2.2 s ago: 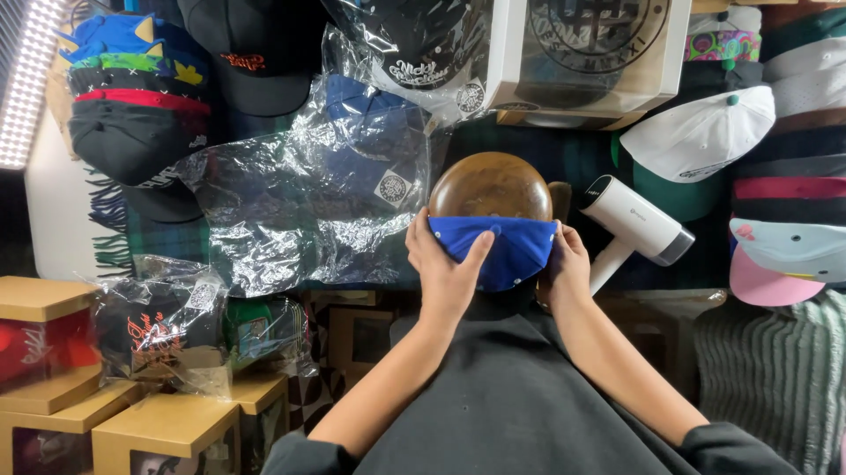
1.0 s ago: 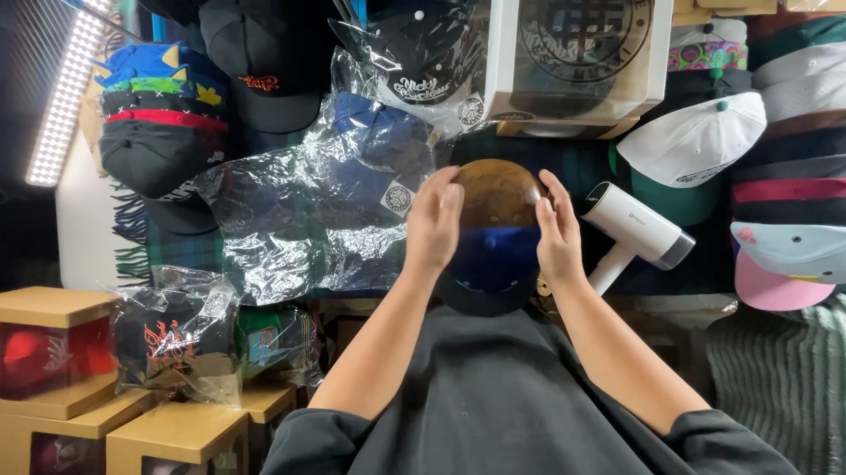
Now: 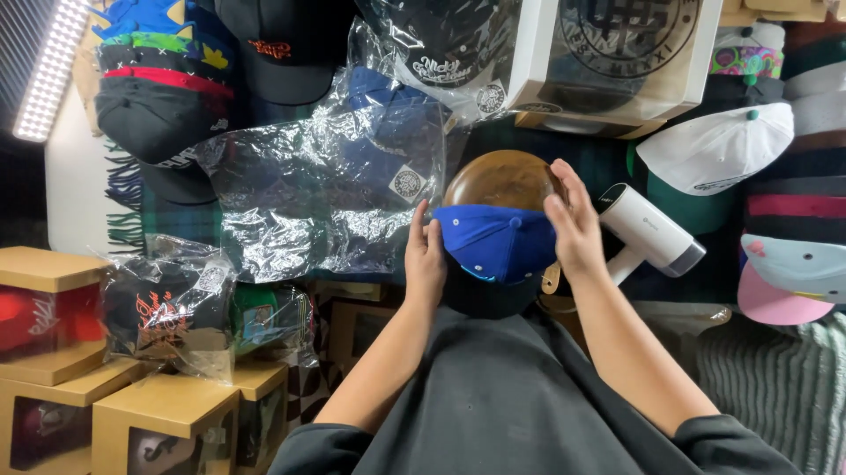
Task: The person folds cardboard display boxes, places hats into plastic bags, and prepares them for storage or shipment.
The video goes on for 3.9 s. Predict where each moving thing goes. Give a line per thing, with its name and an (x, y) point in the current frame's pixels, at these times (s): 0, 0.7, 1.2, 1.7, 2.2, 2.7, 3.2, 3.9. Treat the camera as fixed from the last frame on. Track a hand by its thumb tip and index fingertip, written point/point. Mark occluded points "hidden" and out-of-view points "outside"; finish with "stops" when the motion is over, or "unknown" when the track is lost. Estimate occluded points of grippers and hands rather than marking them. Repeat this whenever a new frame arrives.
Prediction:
royal blue cap with black brim: (493, 251) (504, 246) (504, 246) (504, 246) (504, 246) (504, 246) (510, 297) (502, 243)
left hand: (436, 224)/(423, 201) (460, 179)/(471, 160) (462, 162)/(491, 140) (467, 154)/(488, 141) (475, 185)/(493, 151) (466, 150)/(491, 140) (433, 216)/(442, 202) (413, 226)/(444, 234)
right hand: (557, 192)/(557, 167) (582, 180)/(547, 155) (581, 172)/(543, 154) (564, 175)/(542, 163) (550, 190)/(538, 150) (583, 157)/(548, 158) (591, 221)/(559, 220) (577, 243)/(553, 237)

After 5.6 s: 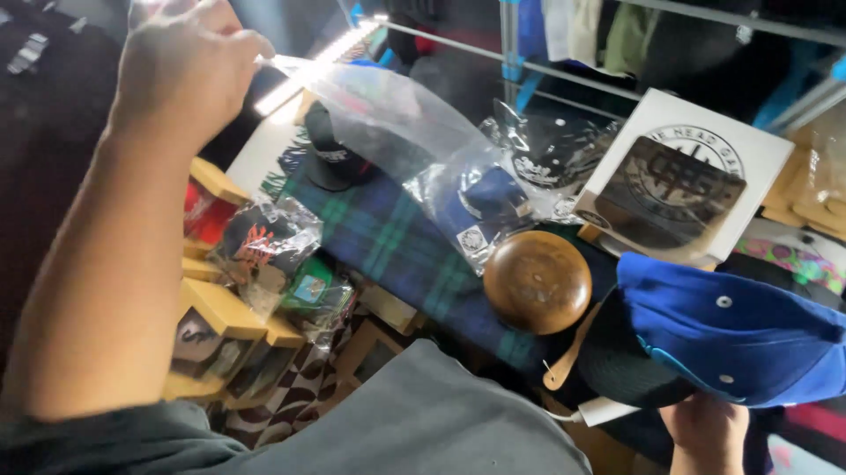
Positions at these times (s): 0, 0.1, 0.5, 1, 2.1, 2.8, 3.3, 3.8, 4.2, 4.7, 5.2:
royal blue cap with black brim: (707, 336) (674, 321) (600, 294) (579, 296) (548, 330) (428, 284) (420, 275) (410, 271) (399, 265) (412, 259) (411, 249)
clear plastic bag: (397, 132) (374, 125) (419, 207) (406, 231) (386, 232) (385, 221) (390, 238) (371, 220) (371, 226) (404, 232) (430, 210)
left hand: (237, 68)/(254, 71) (246, 119)/(243, 126) (381, 298)/(381, 297) (424, 332)/(417, 298) (379, 269)/(373, 272) (376, 280)/(372, 282) (412, 321)/(403, 319) (436, 321)/(415, 276) (431, 289)/(434, 283) (417, 333)/(416, 322) (370, 302)/(348, 291)
right hand: (706, 365)/(702, 332) (650, 359)/(667, 324) (631, 342)/(625, 305) (585, 367)/(603, 331) (583, 361)/(584, 351) (475, 309)/(474, 296) (473, 305)/(470, 296) (461, 301)/(462, 286) (439, 324)/(446, 299) (471, 297)/(468, 287) (473, 280)/(464, 279)

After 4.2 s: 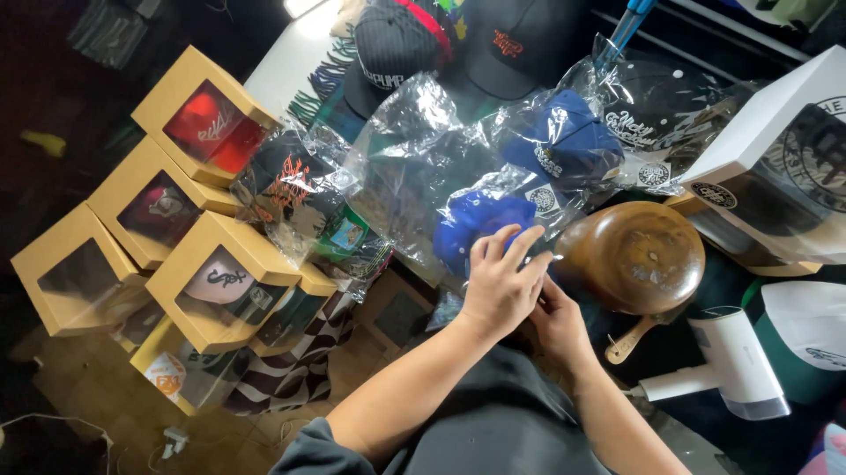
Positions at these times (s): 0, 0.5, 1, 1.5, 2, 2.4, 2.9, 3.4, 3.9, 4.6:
royal blue cap with black brim: (486, 230) (498, 224) (488, 211) (484, 182) (478, 199) (471, 190) (457, 190) (452, 167) stops
clear plastic bag: (443, 178) (491, 194) (488, 165) (492, 185) (476, 183) (464, 174) (442, 166) (444, 157) (450, 176) (456, 179)
left hand: (541, 265)/(546, 259) (540, 318)/(542, 307) (442, 265)/(407, 249) (466, 282)/(465, 275) (472, 327)/(471, 309) (482, 254)/(489, 248) (460, 259)/(467, 256) (466, 272)/(470, 261) (416, 213)/(407, 223) (417, 235)/(425, 233)
right hand: (523, 298)/(528, 271) (560, 272)/(552, 259) (556, 252)/(545, 249) (539, 230)/(531, 220) (521, 235)/(526, 225) (525, 227)/(520, 225) (490, 220)/(504, 224) (502, 193)/(502, 213) (498, 214)/(496, 216) (499, 217)/(498, 218)

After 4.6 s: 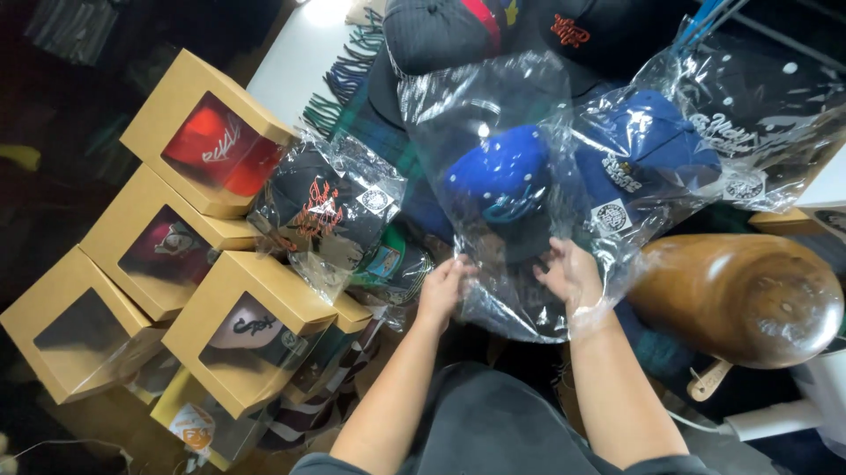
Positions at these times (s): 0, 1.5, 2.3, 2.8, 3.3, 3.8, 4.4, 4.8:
royal blue cap with black brim: (502, 187) (487, 169) (470, 166) (470, 166) (467, 171) (466, 176) (493, 205) (489, 205)
clear plastic bag: (502, 195) (510, 217) (511, 235) (500, 233) (497, 234) (474, 186) (498, 220) (495, 219)
left hand: (460, 263)/(467, 257) (476, 274)/(481, 266) (465, 287)/(472, 283) (446, 253)/(446, 254) (433, 255)/(441, 254) (405, 227)/(409, 238) (442, 276)/(441, 280) (445, 249)/(446, 250)
right hand: (551, 236)/(549, 237) (545, 218)/(551, 215) (558, 254)/(559, 242) (636, 229)/(636, 249) (574, 203)/(569, 204) (614, 168)/(591, 194) (592, 249)/(593, 256) (585, 238)/(590, 240)

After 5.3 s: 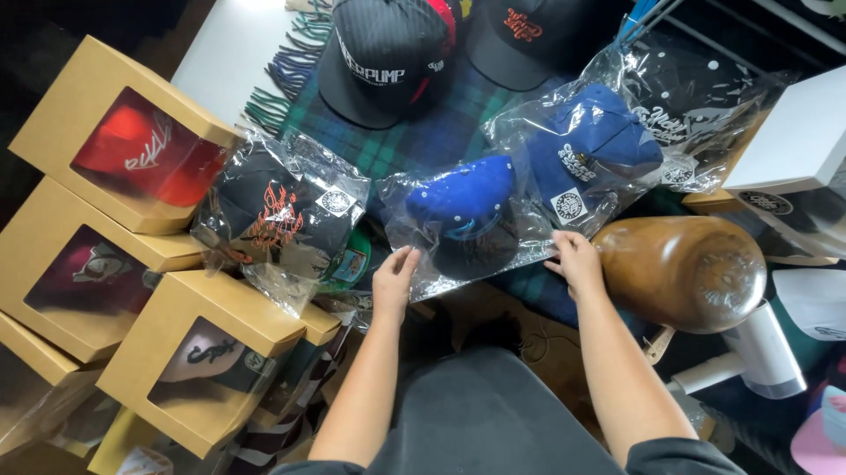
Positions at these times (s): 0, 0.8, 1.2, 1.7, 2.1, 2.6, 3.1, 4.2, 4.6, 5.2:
royal blue cap with black brim: (465, 214) (455, 221) (440, 222) (448, 222) (449, 218) (457, 219) (448, 229) (646, 63) (580, 66) (403, 139)
clear plastic bag: (467, 224) (450, 232) (434, 232) (451, 237) (452, 233) (461, 232) (459, 245) (646, 78) (586, 84) (409, 154)
left hand: (418, 253)/(411, 249) (420, 275)/(414, 276) (406, 278)/(405, 278) (409, 268)/(393, 258) (396, 286)/(403, 281) (435, 280)/(426, 276) (422, 309)/(414, 288) (594, 123)/(568, 124) (539, 136)/(521, 137) (389, 212)/(376, 212)
right hand: (555, 235)/(556, 235) (398, 174)/(401, 158) (383, 164)/(389, 158) (544, 228)/(554, 222) (532, 240)/(530, 246) (554, 217)/(547, 207) (630, 278)/(573, 273) unknown

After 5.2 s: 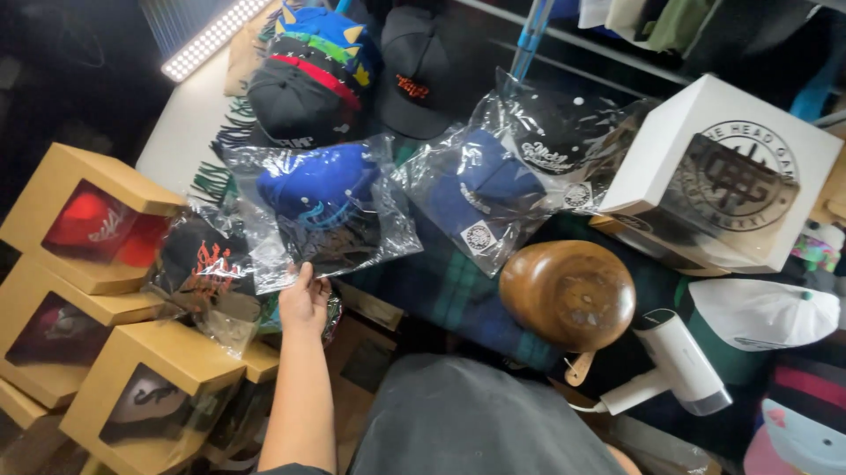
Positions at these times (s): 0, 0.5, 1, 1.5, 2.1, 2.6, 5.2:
royal blue cap with black brim: (321, 198) (371, 168) (358, 170) (366, 216) (436, 263) (435, 266) (737, 120)
clear plastic bag: (324, 211) (375, 180) (361, 181) (367, 230) (427, 271) (428, 273) (732, 142)
left hand: (308, 263)/(298, 264) (341, 223)/(333, 221) (332, 229)/(323, 230) (352, 272)/(353, 278) (385, 292)/(379, 284) (387, 298)/(380, 291) (603, 179)/(570, 179)
right hand: (563, 461)/(564, 469) (465, 284)/(454, 287) (481, 270)/(470, 269) (477, 274)/(466, 272) (476, 343)/(471, 344) (499, 342)/(487, 343) outside/(603, 461)

